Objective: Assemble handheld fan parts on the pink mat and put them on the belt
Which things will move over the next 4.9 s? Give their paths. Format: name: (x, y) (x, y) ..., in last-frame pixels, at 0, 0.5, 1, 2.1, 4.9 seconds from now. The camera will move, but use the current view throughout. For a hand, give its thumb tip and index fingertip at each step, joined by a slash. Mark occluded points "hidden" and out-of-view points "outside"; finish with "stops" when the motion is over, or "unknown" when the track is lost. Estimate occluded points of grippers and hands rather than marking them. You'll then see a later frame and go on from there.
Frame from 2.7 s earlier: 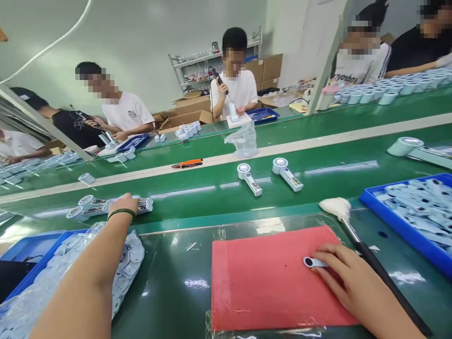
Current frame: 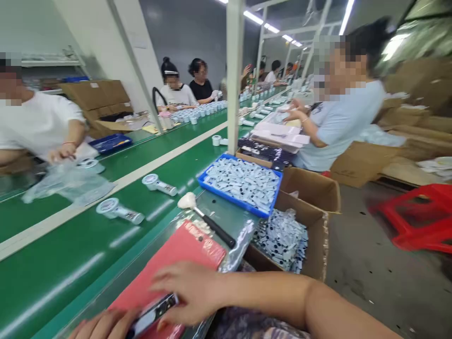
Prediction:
light blue handheld fan body: (150, 317) (67, 250) (122, 215) stops
light blue handheld fan body: hidden hidden outside (140, 321) (76, 248)
small blue cover with black button: hidden hidden (181, 264) (145, 312) hidden

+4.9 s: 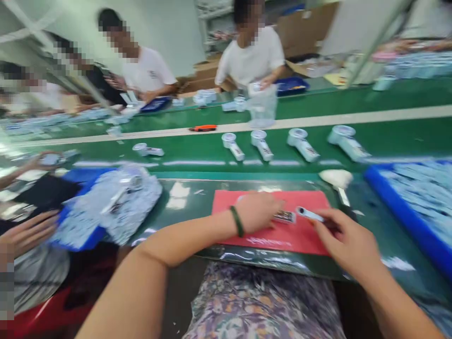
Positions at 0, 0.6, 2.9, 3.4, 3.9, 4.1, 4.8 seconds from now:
light blue handheld fan body: (277, 214) (266, 212) (231, 142) stops
light blue handheld fan body: (148, 150) (148, 150) hidden (273, 216) (260, 213) (259, 213) (264, 221)
small blue cover with black button: (309, 214) (276, 212) hidden hidden hidden hidden hidden
small blue cover with black button: hidden hidden (405, 175) (307, 208) (267, 213) (266, 215) (269, 222)
left hand: (277, 229)/(284, 210) (269, 213)/(269, 212) unknown
right hand: (312, 217)/(309, 217) (279, 210)/(277, 216) (403, 184)/(395, 176) (306, 211)/(305, 201) (272, 218)/(267, 213) (269, 219)/(264, 214) (269, 225)/(264, 218)

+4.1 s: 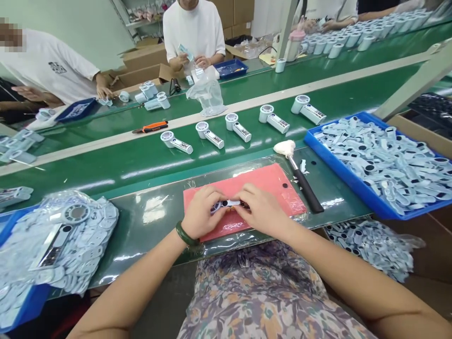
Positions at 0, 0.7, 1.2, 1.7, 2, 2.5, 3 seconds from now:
light blue handheld fan body: (222, 204) (230, 209) (232, 214) (227, 211) (168, 148) (164, 145) (164, 145)
small blue cover with black button: (232, 202) (235, 208) (237, 212) hidden hidden hidden hidden
small blue cover with black button: hidden hidden hidden hidden hidden (295, 163) (244, 184)
left hand: (228, 206)/(228, 203) (230, 212)/(227, 211) (227, 220)/(232, 215) (215, 209)/(224, 202) (165, 142)/(167, 148) (200, 198)/(207, 187) (218, 225)/(223, 208)
right hand: (234, 205)/(230, 202) (236, 211)/(230, 206) (236, 219)/(226, 209) (245, 211)/(239, 193) (315, 166)/(308, 159) (295, 162)/(285, 159) (240, 184)/(235, 185)

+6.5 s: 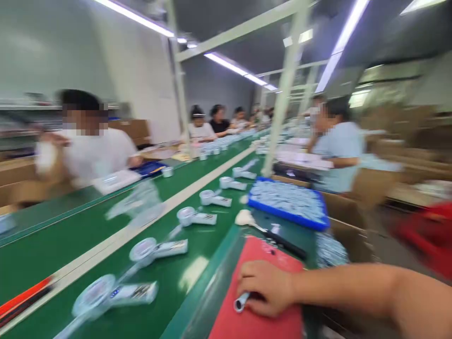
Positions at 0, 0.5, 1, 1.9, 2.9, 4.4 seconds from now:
light blue handheld fan body: hidden hidden (263, 326) outside outside (121, 297)
small blue cover with black button: (242, 300) (241, 295) (250, 262) (268, 333) outside hidden
right hand: (249, 312)/(241, 307) (241, 306)/(234, 293) (255, 268)/(245, 267) (267, 322)/(270, 332) outside unknown

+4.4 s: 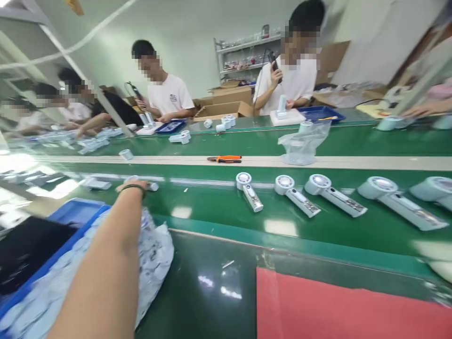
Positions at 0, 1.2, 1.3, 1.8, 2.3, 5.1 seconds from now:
light blue handheld fan body: hidden outside outside outside outside (252, 185)

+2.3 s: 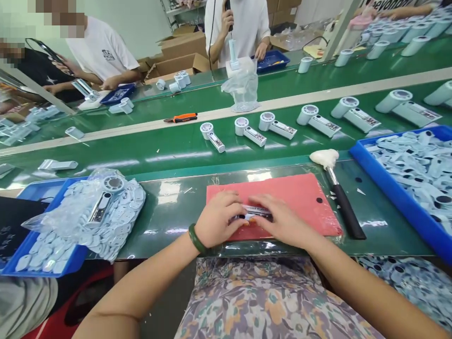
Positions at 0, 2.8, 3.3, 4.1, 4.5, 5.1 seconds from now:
light blue handheld fan body: (247, 213) (204, 138) stops
light blue handheld fan body: (58, 165) hidden hidden (272, 202) (246, 197) (253, 210)
small blue cover with black button: hidden (272, 189) (275, 189) (280, 188) (249, 199) (253, 211)
right hand: (253, 216)/(246, 201) (271, 195)/(261, 187) (281, 193)/(278, 196) (287, 192)/(281, 190) (252, 202)/(251, 202) (253, 217)/(245, 205)

